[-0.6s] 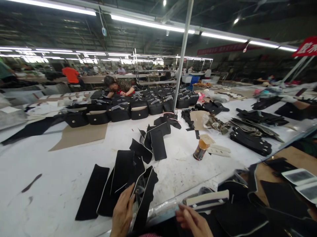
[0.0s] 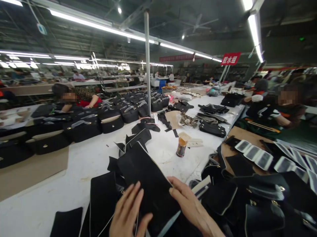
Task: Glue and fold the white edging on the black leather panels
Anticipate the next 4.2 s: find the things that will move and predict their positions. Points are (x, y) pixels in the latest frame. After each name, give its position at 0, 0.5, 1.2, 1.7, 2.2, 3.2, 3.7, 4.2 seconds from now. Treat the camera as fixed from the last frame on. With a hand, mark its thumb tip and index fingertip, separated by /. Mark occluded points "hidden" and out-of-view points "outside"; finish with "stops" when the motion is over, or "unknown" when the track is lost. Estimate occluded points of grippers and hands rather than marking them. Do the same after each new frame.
black leather panel with white edging: (148, 184) outside outside outside outside (215, 231) stops
left hand: (149, 211)/(143, 190) (154, 236)/(158, 201) outside/(198, 233) (170, 215)/(195, 222) (195, 217)/(204, 230) (197, 196)/(201, 202) (205, 194)/(211, 201) (197, 196)/(203, 186)
right hand: (169, 190)/(159, 183) (218, 223)/(200, 228) outside outside outside (218, 201)/(218, 197) (211, 197)/(210, 199) (219, 199)/(220, 206)

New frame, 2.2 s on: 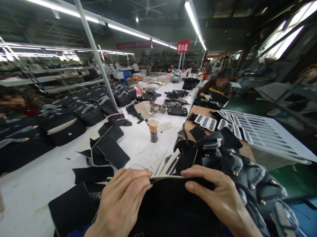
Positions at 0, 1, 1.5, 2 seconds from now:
black leather panel with white edging: (168, 205) (161, 182) (160, 180) (157, 180)
left hand: (145, 179)/(151, 185) (148, 164)/(149, 167) (151, 159)/(155, 162) (145, 163)/(148, 153)
right hand: (185, 180)/(181, 176) (165, 161)/(167, 158) (157, 159)/(159, 162) (159, 158)/(162, 163)

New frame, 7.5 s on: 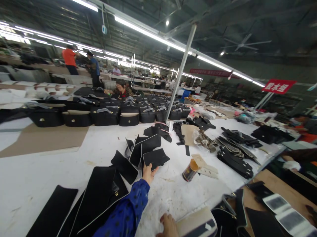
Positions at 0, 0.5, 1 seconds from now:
small black leather piece: (156, 159) (161, 165) (161, 165)
black leather panel with white edging and wrapped handle: (109, 214) (109, 214) (129, 229)
left hand: (153, 159)/(152, 158) (140, 214)/(131, 191) outside
right hand: outside/(162, 223) (162, 234)/(162, 222) (161, 231)/(163, 222)

